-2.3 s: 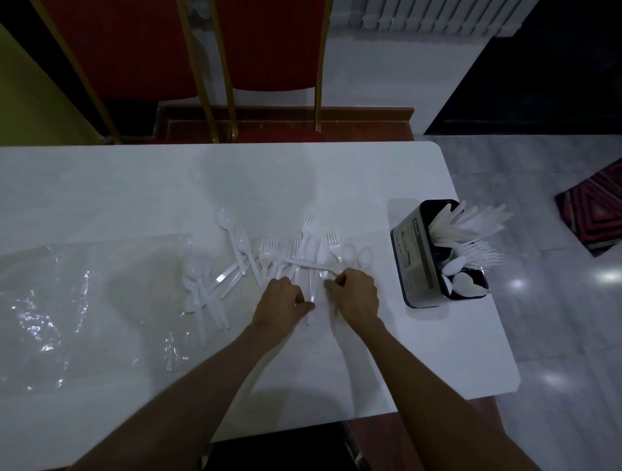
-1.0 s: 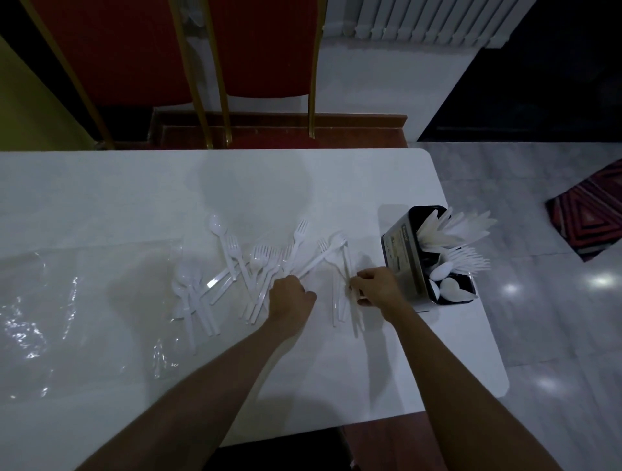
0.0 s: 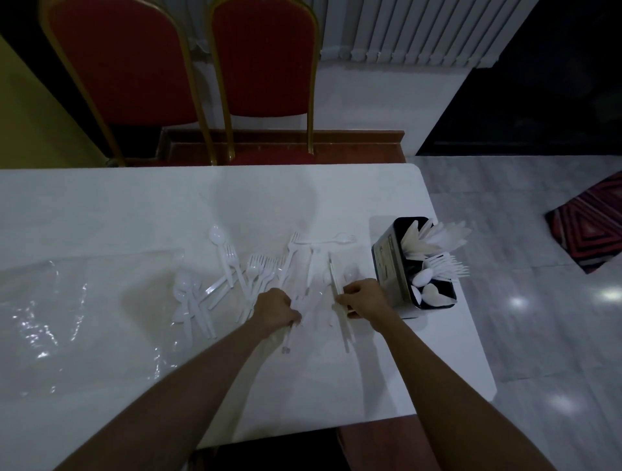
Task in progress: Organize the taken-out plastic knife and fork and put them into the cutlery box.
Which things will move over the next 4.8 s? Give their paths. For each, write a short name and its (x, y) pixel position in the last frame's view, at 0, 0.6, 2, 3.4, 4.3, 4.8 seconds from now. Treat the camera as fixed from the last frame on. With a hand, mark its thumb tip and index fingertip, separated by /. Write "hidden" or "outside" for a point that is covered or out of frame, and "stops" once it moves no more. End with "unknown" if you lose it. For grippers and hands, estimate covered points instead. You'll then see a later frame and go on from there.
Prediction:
bunch of white plastic knives: (294, 313) (322, 214) (418, 236) hidden hidden hidden
bunch of white plastic knives: (338, 289) (417, 238) (461, 235) hidden hidden hidden
bunch of white plastic spoons: (191, 299) (191, 299) (191, 299) hidden (196, 310) (178, 298)
left hand: (300, 319)/(289, 320) (330, 241)/(330, 237) (407, 250)/(403, 245) (221, 297)/(219, 288) (199, 319)/(189, 325) (174, 295)/(174, 295)
right hand: (338, 300)/(342, 297) (389, 256)/(396, 258) (446, 252)/(451, 237) (288, 290)/(289, 287) (296, 292)/(300, 297) (284, 296)/(286, 295)

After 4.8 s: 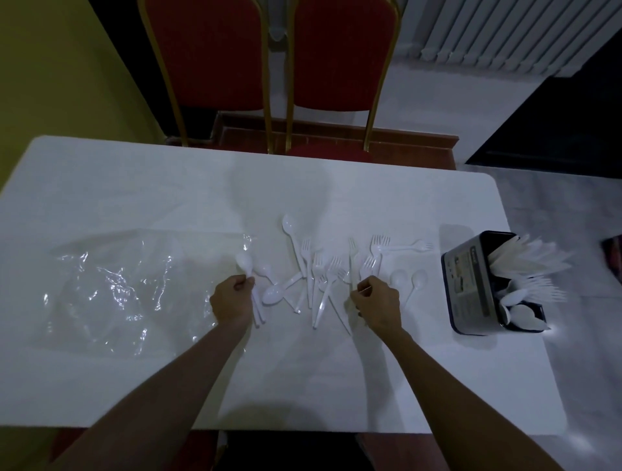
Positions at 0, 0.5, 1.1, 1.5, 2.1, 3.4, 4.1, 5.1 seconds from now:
bunch of white plastic forks: hidden hidden (309, 270) (316, 274) (331, 293) (488, 236) (501, 268) (525, 273)
bunch of white plastic forks: (357, 272) (342, 273) (357, 266) (358, 255) (369, 271) outside (553, 279) (567, 269)
left hand: (250, 278)/(248, 278) (262, 288)/(256, 286) (313, 280)/(302, 280) (311, 278)/(307, 283) (344, 295)/(337, 306) (513, 256)/(512, 254) (516, 278)/(515, 274) (527, 283)/(526, 290)
right hand: (355, 294)/(358, 293) (320, 294)/(330, 305) (359, 267)/(364, 266) (355, 257)/(362, 265) (371, 289)/(389, 291) (586, 286)/(584, 285) (545, 288)/(546, 293) (562, 276)/(568, 255)

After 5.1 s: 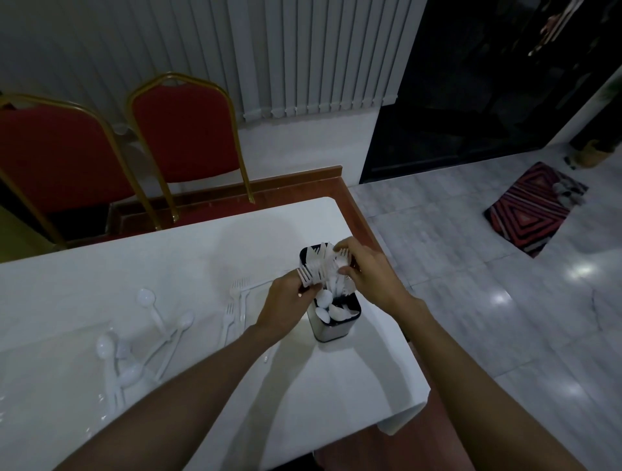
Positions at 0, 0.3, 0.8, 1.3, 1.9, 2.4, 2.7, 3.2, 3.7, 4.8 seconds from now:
bunch of white plastic forks: (342, 262) (340, 273) (339, 270) (346, 267) (348, 278) (348, 276) hidden hidden hidden hidden
small bunch of white plastic forks: hidden hidden hidden hidden hidden hidden hidden (222, 323) (215, 322) (255, 288)
small bunch of white plastic forks: hidden hidden hidden hidden hidden hidden hidden (236, 299) (238, 297) (273, 280)
left hand: (318, 284)/(310, 291) (319, 287)/(315, 292) (320, 284)/(319, 282) (317, 285)/(324, 277) (311, 287)/(315, 288) (298, 296)/(300, 282) (236, 305)/(243, 291) (215, 333)/(210, 332) (207, 335)/(203, 339) (257, 296)/(252, 289)
right hand: (342, 269)/(338, 252) (341, 287)/(335, 256) (322, 279)/(325, 268) (323, 274)/(327, 254) (337, 279)/(334, 276) (332, 268)/(335, 264) (295, 256)/(288, 249) (243, 309)/(246, 311) (234, 307)/(243, 310) (265, 293)/(271, 297)

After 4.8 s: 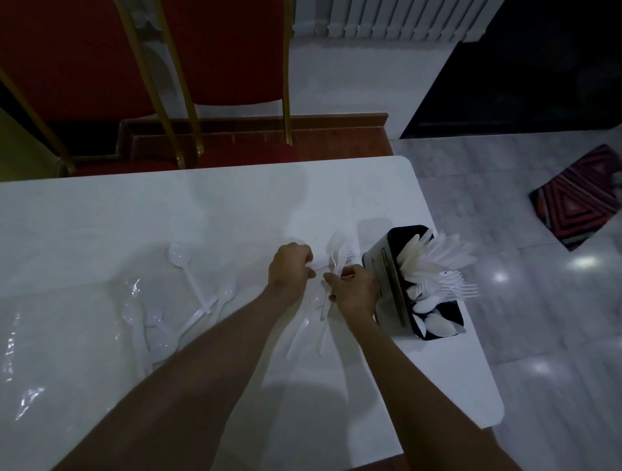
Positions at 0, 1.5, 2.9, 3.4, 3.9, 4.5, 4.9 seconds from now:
small bunch of white plastic forks: (313, 262) (397, 264) (423, 289) (417, 288) (419, 291) hidden hidden
small bunch of white plastic forks: (339, 258) (546, 270) (459, 285) (453, 281) (453, 283) hidden hidden
left hand: (315, 273)/(309, 264) (416, 281)/(410, 285) (433, 287)/(411, 296) (415, 288)/(403, 285) (399, 294)/(405, 282) (242, 316)/(251, 307) (195, 369)/(186, 365)
right hand: (327, 273)/(334, 278) (513, 277)/(512, 277) (463, 287)/(459, 290) (457, 294)/(450, 272) (442, 286)/(444, 280) (311, 306)/(312, 290) (289, 330)/(332, 306)

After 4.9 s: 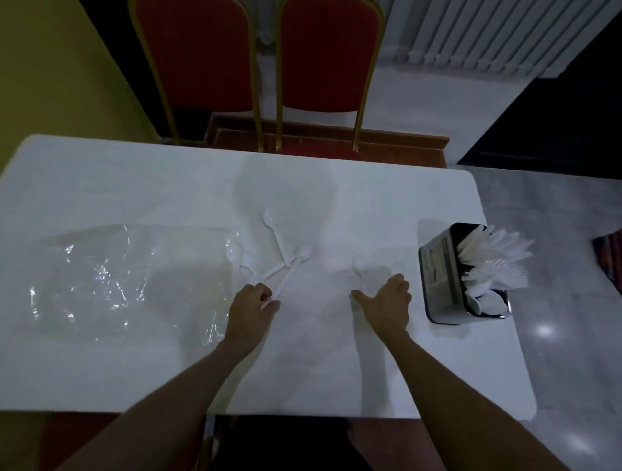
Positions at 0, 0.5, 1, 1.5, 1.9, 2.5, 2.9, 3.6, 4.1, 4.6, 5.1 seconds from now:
bunch of white plastic spoons: (238, 267) (234, 264) (270, 267) (259, 263) (271, 265) (255, 263) (270, 261) (253, 281) (232, 273) (251, 252) (413, 221)
bunch of white plastic spoons: (377, 274) (377, 274) (359, 268) (309, 266) (318, 262) (285, 228) (319, 249) (310, 244) (279, 301) (318, 244) (533, 242)
left hand: (277, 304)/(270, 299) (254, 281)/(242, 278) (266, 274)/(262, 276) (266, 269)/(256, 272) (279, 278)/(268, 282) (260, 281)/(253, 285) (277, 276)/(262, 275) (258, 291)/(249, 293) (238, 285)/(236, 289) (261, 265)/(259, 270) (428, 249)/(425, 243)
right hand: (353, 291)/(391, 281) (362, 295)/(397, 294) (350, 283)/(366, 283) (297, 280)/(303, 283) (309, 280)/(316, 285) (290, 241)/(295, 235) (315, 261)/(320, 267) (315, 273)/(321, 265) (306, 294)/(291, 285) (315, 261)/(328, 269) (492, 256)/(507, 259)

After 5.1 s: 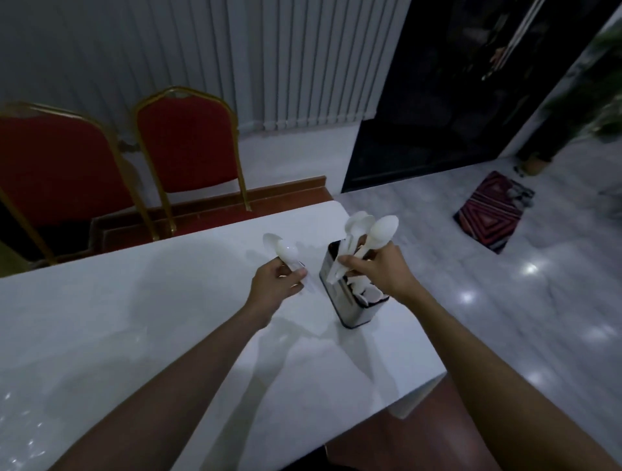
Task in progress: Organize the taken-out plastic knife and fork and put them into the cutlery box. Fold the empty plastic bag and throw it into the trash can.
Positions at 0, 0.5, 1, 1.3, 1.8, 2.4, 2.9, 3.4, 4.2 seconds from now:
black and grey cutlery box: (352, 287) (352, 287) (352, 287) (352, 287) (352, 287) (352, 287) (352, 287) (352, 287) (335, 271)
bunch of white plastic spoons: (287, 255) (330, 263) (343, 266) (354, 271) (357, 277) (362, 269) (362, 289) (360, 287) hidden
bunch of white plastic spoons: (363, 240) (416, 261) (400, 277) (393, 271) (385, 281) (387, 286) (381, 287) (381, 287) hidden
left hand: (304, 272)/(302, 268) (343, 275)/(340, 272) (355, 278)/(352, 275) (362, 282)/(358, 278) (364, 288)/(360, 286) (369, 284)/(363, 278) (362, 294)/(359, 286) (347, 298)/(345, 298) (300, 269)/(304, 246)
right hand: (343, 259)/(354, 258) (397, 272)/(401, 272) (386, 290)/(395, 284) (384, 286)/(393, 281) (387, 293)/(392, 285) (391, 304)/(389, 272) (399, 292)/(396, 273) (373, 324)/(393, 287) (351, 298)/(366, 276)

